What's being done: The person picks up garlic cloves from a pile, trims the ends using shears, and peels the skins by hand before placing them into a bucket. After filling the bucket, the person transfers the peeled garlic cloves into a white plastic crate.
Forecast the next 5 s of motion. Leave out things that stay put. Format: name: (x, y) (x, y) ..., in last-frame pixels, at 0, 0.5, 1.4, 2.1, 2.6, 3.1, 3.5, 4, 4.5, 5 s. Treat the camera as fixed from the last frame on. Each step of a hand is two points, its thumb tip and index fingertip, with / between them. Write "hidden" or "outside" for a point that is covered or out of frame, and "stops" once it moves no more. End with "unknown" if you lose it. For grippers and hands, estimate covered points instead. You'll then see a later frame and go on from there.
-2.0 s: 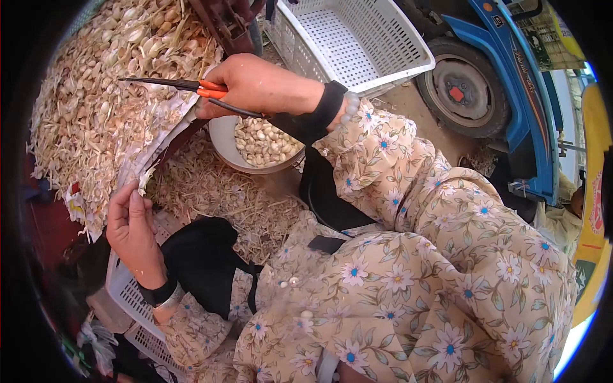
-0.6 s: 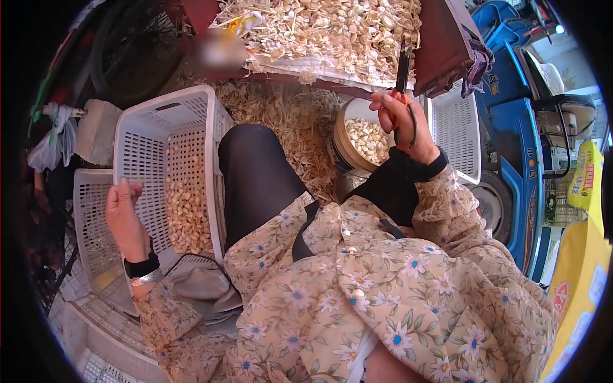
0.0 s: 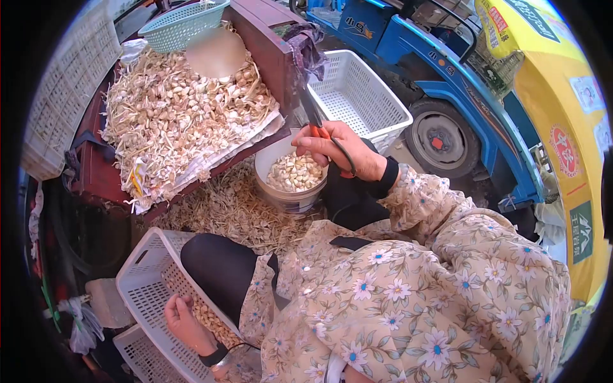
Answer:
orange-handled shears: (317, 128) (337, 122) (372, 115) (288, 141) (249, 169) (191, 232) (170, 255) (168, 250) stops
white plastic crate with peeled garlic: (172, 297) (172, 297) (172, 297) (172, 297) (182, 315) (184, 307) (172, 312) (178, 310) stops
round plastic bucket: (291, 174) (291, 174) (288, 171) (267, 184) stops
left hand: (177, 299)/(177, 295) (183, 274)/(184, 270) (277, 195)/(266, 191) (162, 258)/(160, 245) (244, 327)/(231, 325) (241, 322)/(233, 317) (229, 331)/(216, 326) (215, 346)/(196, 342) (215, 382)/outside (219, 382)/outside
right hand: (304, 139)/(298, 144) (322, 131)/(314, 141) (356, 123)/(351, 130) (271, 159)/(268, 161) (236, 189)/(236, 190) (187, 246)/(190, 239) (170, 267)/(187, 261) (171, 263)/(183, 259) (168, 262)/(176, 259) (170, 266)/(178, 259)

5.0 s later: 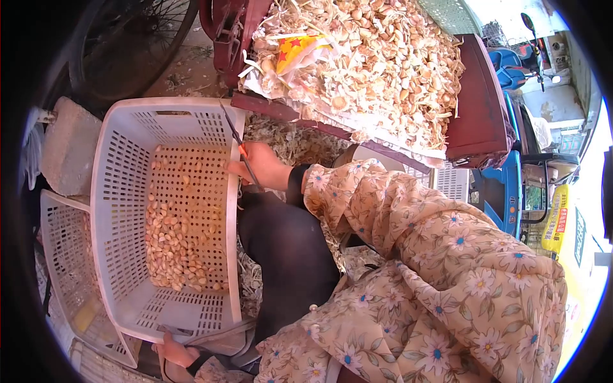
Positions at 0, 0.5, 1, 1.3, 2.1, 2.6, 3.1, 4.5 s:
orange-handled shears: (240, 148) (332, 188) hidden hidden (341, 198) (482, 165) (450, 117) (455, 120)
white plastic crate with peeled garlic: (170, 220) (171, 220) (166, 216) (159, 220) (167, 226) (174, 166) stops
left hand: (167, 333)/(159, 330) (162, 327)/(158, 326) (170, 325)/(163, 325) (169, 325)/(161, 328) (154, 326)/(128, 328) (303, 133)/(305, 110) (344, 63)/(341, 37) (395, 52)/(385, 29)
right hand: (228, 168)/(240, 167) (324, 204)/(339, 200) (344, 289)/(342, 286) (335, 295)/(330, 294) (332, 205)/(346, 213) (485, 171)/(460, 173) (453, 120)/(434, 124) (459, 123)/(442, 128)

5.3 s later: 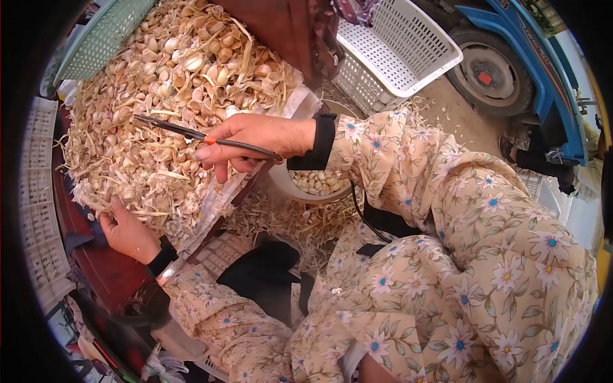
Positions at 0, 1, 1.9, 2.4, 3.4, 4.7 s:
orange-handled shears: (205, 139) (213, 200) (222, 194) (223, 189) (239, 152) (241, 214)
small garlic bulb: hidden (198, 226) (216, 230) (220, 223) (242, 233) (196, 248)
bunch of dry garlic stalks: (107, 201) (192, 259) (295, 257) hidden hidden hidden
left hand: (112, 197)/(111, 194) (174, 254)/(170, 240) (260, 282)/(247, 266) (225, 221)/(210, 207) (230, 244)/(213, 221) (202, 251)/(184, 244)
right hand: (201, 157)/(213, 170) (207, 231)/(227, 237) (220, 218)/(239, 230) (215, 208)/(244, 222) (239, 201)/(249, 211) (256, 239)/(260, 200)

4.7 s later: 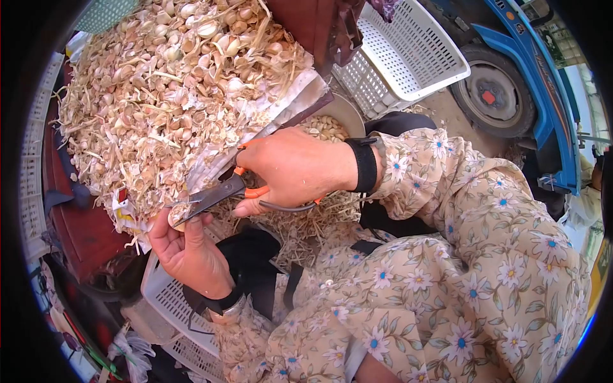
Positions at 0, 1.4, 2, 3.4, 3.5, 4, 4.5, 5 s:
orange-handled shears: (236, 185) (228, 163) (253, 203) (262, 155) (263, 152) (257, 172) (247, 163) (262, 129)
small garlic bulb: (180, 215) (205, 200) hidden (268, 180) (269, 180) (254, 190) (253, 181) (253, 170)
left hand: (187, 220)/(167, 209) (216, 198)/(192, 189) (275, 212)/(266, 188) (269, 182)/(267, 181) (269, 184)/(268, 182) (238, 167)/(248, 159) (229, 171)/(238, 152) (246, 173)/(251, 163)
right hand: (248, 214)/(258, 174) (238, 204)/(249, 177) (275, 206)/(273, 188) (283, 188)/(284, 173) (287, 184)/(287, 168) (276, 198)/(280, 171) (260, 178)/(265, 162) (256, 168)/(263, 162)

